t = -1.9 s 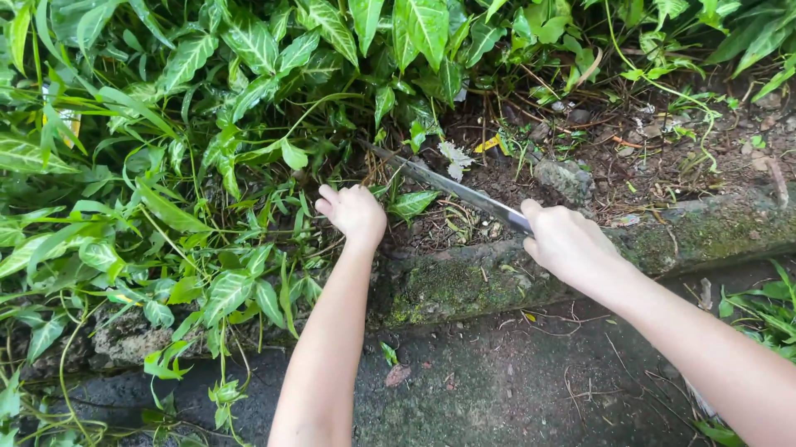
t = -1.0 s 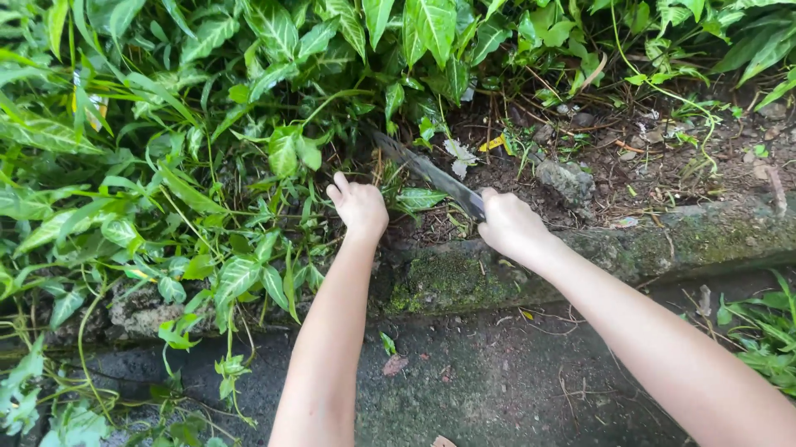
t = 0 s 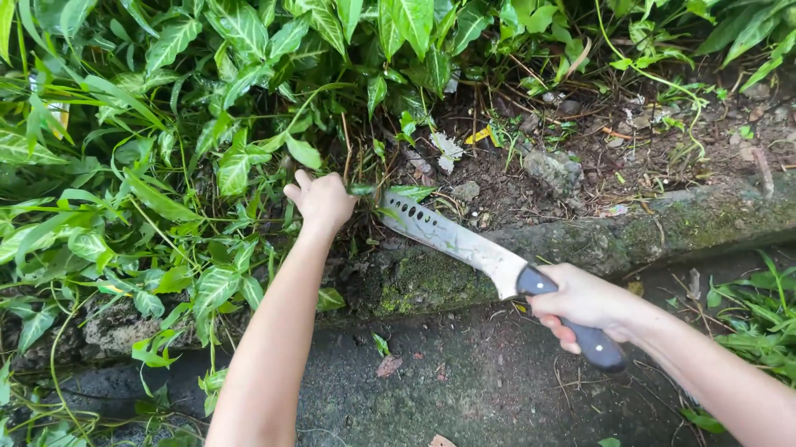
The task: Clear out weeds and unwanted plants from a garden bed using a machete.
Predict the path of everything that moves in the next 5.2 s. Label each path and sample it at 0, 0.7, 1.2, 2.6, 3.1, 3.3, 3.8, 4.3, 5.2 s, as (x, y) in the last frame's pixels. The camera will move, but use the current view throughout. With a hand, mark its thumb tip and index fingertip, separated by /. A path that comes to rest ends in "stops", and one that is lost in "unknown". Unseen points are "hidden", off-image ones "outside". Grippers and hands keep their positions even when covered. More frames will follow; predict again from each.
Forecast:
machete with dark handle: (493, 260) (483, 283) (508, 284) (504, 267) (527, 193) (572, 202) (572, 202) (572, 202) (517, 183)
leafy vine with brown stem: (276, 147) (270, 152) (289, 146) (279, 78) (451, 36) (632, 91) outside outside hidden
left hand: (358, 195)/(340, 191) (356, 197)/(336, 194) (330, 193)/(323, 194) (297, 179)/(309, 146) (437, 124)/(465, 100) (603, 138)/(609, 129) outside outside (382, 219)/(340, 227)
right hand: (533, 311)/(540, 305) (520, 339)/(526, 331) (550, 338)/(550, 335) (551, 329)/(562, 329) (555, 226)/(563, 197) (594, 212)/(609, 180) outside outside/(790, 411) (567, 241)/(591, 221)

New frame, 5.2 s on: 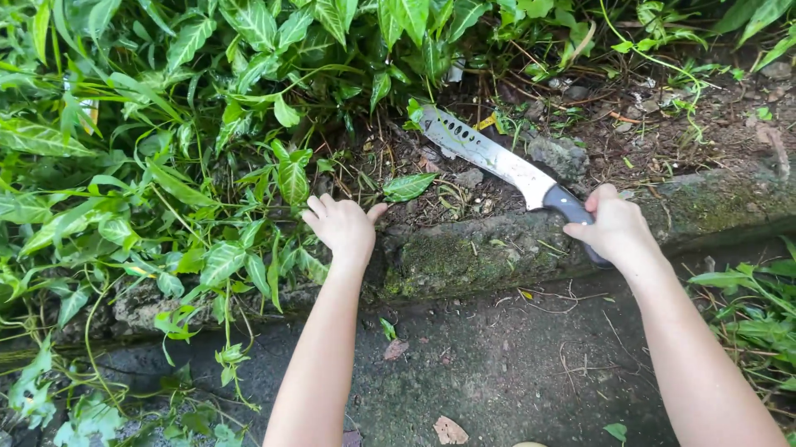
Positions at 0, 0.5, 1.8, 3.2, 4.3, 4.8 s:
machete with dark handle: (516, 171) (530, 236) (501, 230) (478, 243) (517, 216) (563, 206)
small weed sprig: hidden (328, 171) (295, 176) (261, 192) (271, 154) (548, 186)
left hand: (383, 208)/(343, 215) (376, 211)/(360, 192) (335, 196)/(336, 192) (282, 202)/(279, 209) (288, 165)/(282, 168) (535, 191)/(527, 189)
right hand: (568, 230)/(594, 210) (578, 316)/(587, 312) (546, 256)/(530, 215) (541, 273)/(526, 236) (567, 264)/(554, 226) (632, 245)/(657, 210)

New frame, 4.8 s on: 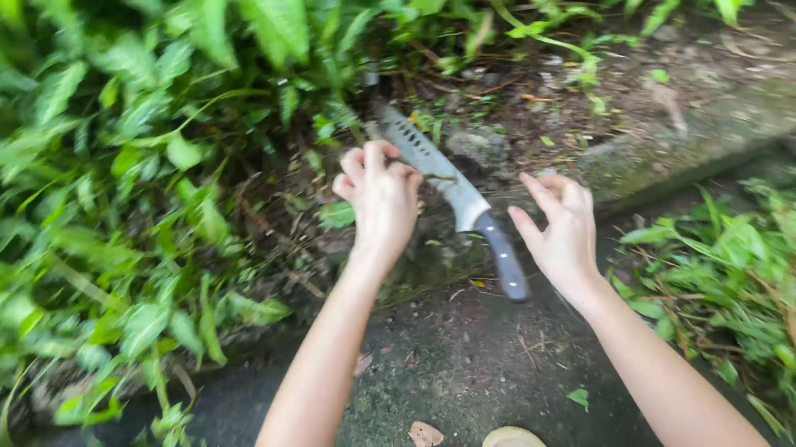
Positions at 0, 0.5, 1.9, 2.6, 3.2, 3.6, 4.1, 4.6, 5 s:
machete with dark handle: (455, 190) (455, 190) (348, 265) (325, 263) (317, 274) (293, 268) (291, 268) (403, 202) (298, 243)
small weed sprig: (423, 175) outside hidden hidden hidden hidden hidden hidden hidden
weed clump with long leaf: hidden hidden (77, 281) (77, 281) (82, 310) (89, 303) (73, 298) (138, 254) (155, 277)
left hand: (416, 182)/(409, 181) (790, 278)/outside (195, 318)/(168, 296) (177, 284)/(151, 250) (185, 281)/(159, 292) (158, 260)/(157, 269) (112, 238)/(106, 256) (115, 241)/(121, 244) (161, 286)/(165, 285)
right hand: (514, 213)/(525, 177) outside (439, 301)/(426, 268) (373, 299)/(365, 256) (358, 301)/(352, 263) (334, 293)/(319, 255) (333, 290)/(314, 254) (443, 250)/(441, 205) (351, 285)/(332, 244)

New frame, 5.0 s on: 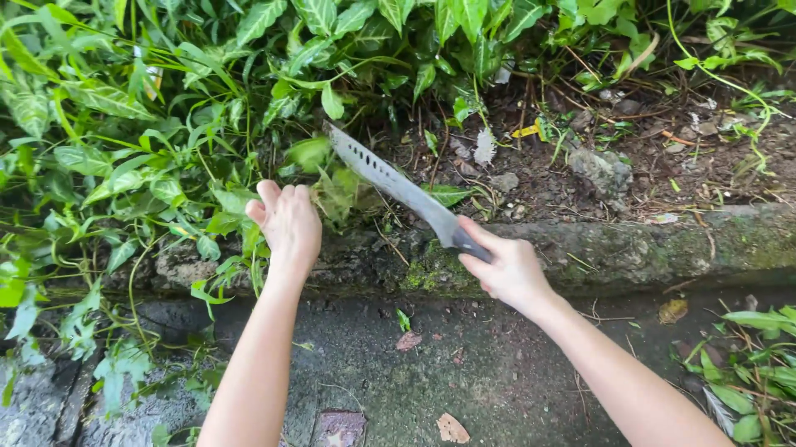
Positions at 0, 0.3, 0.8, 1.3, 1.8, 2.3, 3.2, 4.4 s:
machete with dark handle: (425, 206) (413, 203) (481, 191) (481, 191) (481, 191) (481, 191) (487, 185) (592, 221)
weed clump with long leaf: (305, 192) (277, 205) (352, 149) (576, 197) outside outside hidden hidden
left hand: (304, 202)/(306, 202) (277, 212)/(278, 213) (436, 163)/(428, 163) (627, 253)/(649, 236) outside (667, 282)/(670, 271) (423, 193)/(418, 180) (428, 177)/(422, 172)
right hand: (465, 260)/(460, 217) (442, 245)/(437, 203) (523, 214)/(537, 154) (659, 258)/(660, 243) outside (717, 267)/(729, 252) (561, 229)/(583, 210) (632, 304)/(645, 286)

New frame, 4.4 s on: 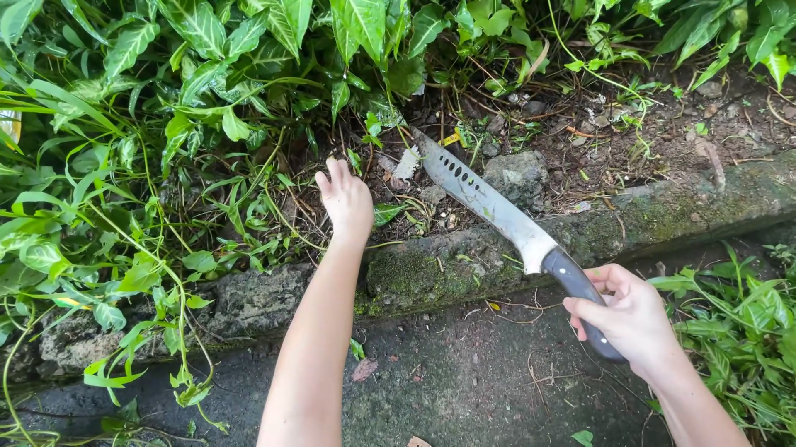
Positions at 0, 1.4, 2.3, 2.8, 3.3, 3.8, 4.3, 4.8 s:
machete with dark handle: (519, 228) (386, 203) (548, 225) (562, 230) (562, 230) (506, 257) (429, 191) (439, 187)
thin brown twig: hidden (306, 185) (550, 228) hidden hidden hidden hidden hidden
left hand: (353, 198)/(346, 194) (301, 197)/(293, 188) (533, 235)/(527, 226) (778, 333)/outside (534, 247)/(541, 227) (443, 222)/(446, 201) (283, 124)/(272, 72) (282, 149)/(284, 148)
right hand: (567, 304)/(575, 282) (422, 250)/(427, 222) (568, 285)/(588, 254) outside (588, 291)/(606, 284) (514, 324)/(502, 320) (450, 244)/(452, 252) (467, 234)/(467, 248)

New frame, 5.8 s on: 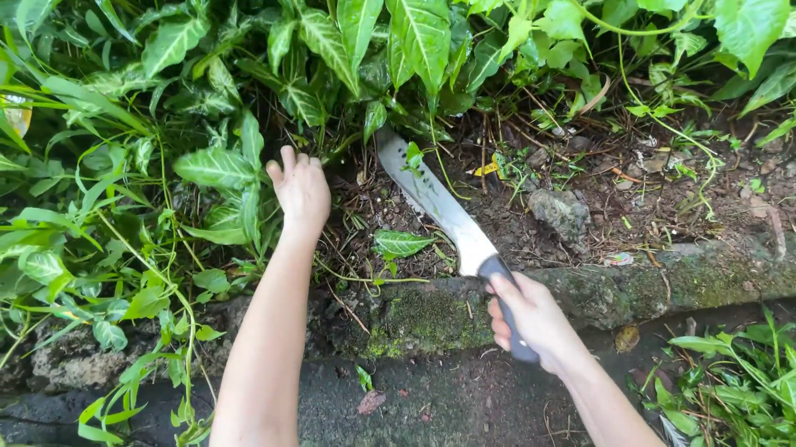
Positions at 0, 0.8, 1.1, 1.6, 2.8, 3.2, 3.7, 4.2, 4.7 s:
machete with dark handle: (466, 233) (411, 238) (402, 220) (454, 218) (493, 263) (548, 258) (577, 261) stops
green stem with arrowhead leaves: (249, 171) (244, 185) (247, 188) (248, 188) (240, 265) (399, 267) outside outside outside
left hand: (310, 176)/(311, 171) (307, 181)/(309, 181) (302, 183)/(304, 179) (295, 186)/(297, 180) (300, 280)/(305, 270) (467, 295)/(472, 284) outside outside (533, 315)/(536, 303)
right hand: (496, 280)/(490, 297) (428, 275)/(432, 292) (418, 255)/(419, 267) (479, 266)/(497, 271) (529, 317)/(530, 333) (575, 342)/(595, 316) outside outside (588, 351)/(614, 354)

